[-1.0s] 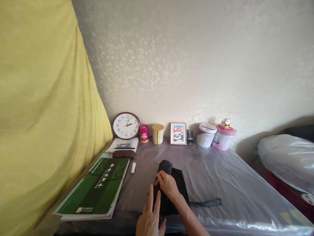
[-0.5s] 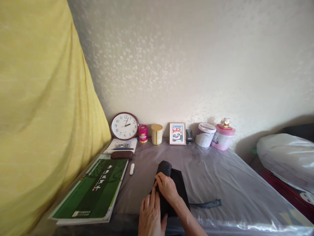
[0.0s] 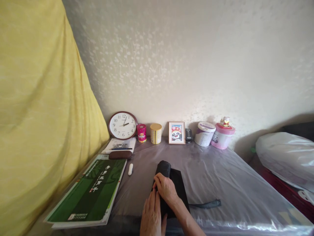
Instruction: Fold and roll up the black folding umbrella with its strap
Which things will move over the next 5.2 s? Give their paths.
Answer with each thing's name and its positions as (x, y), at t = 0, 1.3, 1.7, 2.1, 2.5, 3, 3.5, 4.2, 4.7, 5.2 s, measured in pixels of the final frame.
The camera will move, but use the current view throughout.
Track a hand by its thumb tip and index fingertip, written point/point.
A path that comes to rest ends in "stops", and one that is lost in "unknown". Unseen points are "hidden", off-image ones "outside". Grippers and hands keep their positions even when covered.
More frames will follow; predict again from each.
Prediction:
left hand: (160, 213)/(160, 193) (155, 225)/(157, 192) (156, 221)/(157, 191) (155, 221)/(157, 192) (155, 221)/(157, 194) (156, 218)/(150, 190) (154, 222)/(153, 193) (155, 223)/(153, 195) (155, 222)/(153, 196) (156, 220)/(153, 194)
right hand: (156, 177)/(154, 181) (174, 165)/(173, 161) (183, 182)/(181, 183) (171, 183)/(172, 177) (160, 182)/(161, 176) (156, 183)/(155, 180) (157, 183)/(153, 184) (160, 166)/(156, 167) (183, 168)/(179, 170) (174, 183)/(175, 179)

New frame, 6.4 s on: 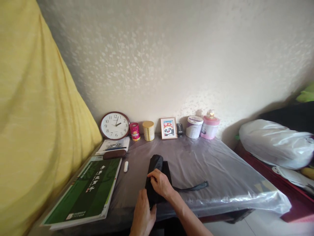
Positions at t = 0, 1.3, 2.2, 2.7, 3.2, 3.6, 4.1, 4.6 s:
right hand: (153, 177)/(147, 177) (152, 160)/(148, 160) (167, 172)/(167, 170) (157, 181)/(157, 172) (154, 191)/(150, 184) (157, 180)/(154, 185) (161, 169)/(159, 166) (161, 164)/(158, 163)

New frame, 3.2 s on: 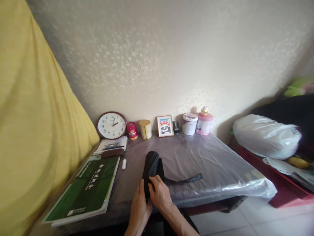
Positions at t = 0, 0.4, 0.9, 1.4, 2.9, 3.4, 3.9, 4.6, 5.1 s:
black folding umbrella: (152, 175) (151, 174) (153, 173) (153, 173) (151, 176) (148, 170) (148, 169) (151, 171) (149, 172)
right hand: (151, 184)/(148, 178) (154, 174)/(152, 179) (159, 165)/(156, 162) (158, 160)/(155, 159) (149, 160)/(154, 157) (149, 155)/(150, 154) (149, 158)/(151, 157) (149, 161)/(149, 161) (147, 161)/(146, 162)

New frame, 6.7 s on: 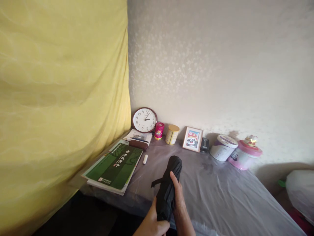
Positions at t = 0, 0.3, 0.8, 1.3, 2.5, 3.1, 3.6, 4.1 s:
black folding umbrella: (169, 187) (168, 186) (167, 185) (164, 185) (163, 187) (162, 188) (164, 187) hidden
left hand: (166, 226)/(166, 196) (154, 224)/(157, 189) (165, 205)/(157, 182) (154, 207)/(157, 183) (154, 211)/(159, 188) (147, 218)/(152, 190) (144, 216)/(154, 193) unknown

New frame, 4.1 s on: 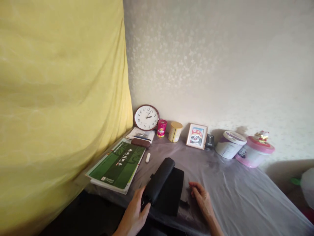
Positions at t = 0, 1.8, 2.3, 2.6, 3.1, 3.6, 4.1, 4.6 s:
black folding umbrella: hidden (174, 179) (172, 176) (173, 178) (183, 189) stops

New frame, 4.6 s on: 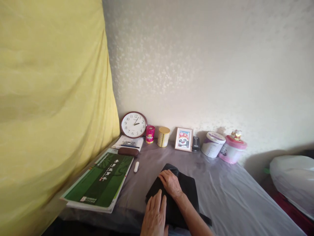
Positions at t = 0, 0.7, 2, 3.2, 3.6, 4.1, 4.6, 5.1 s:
left hand: (164, 227)/(165, 198) (156, 221)/(162, 195) (156, 234)/(162, 196) (162, 220)/(165, 195) (159, 214)/(165, 195) (158, 227)/(162, 194) (158, 230)/(161, 195) (158, 234)/(161, 195)
right hand: (160, 175)/(159, 177) (168, 167)/(166, 170) unknown

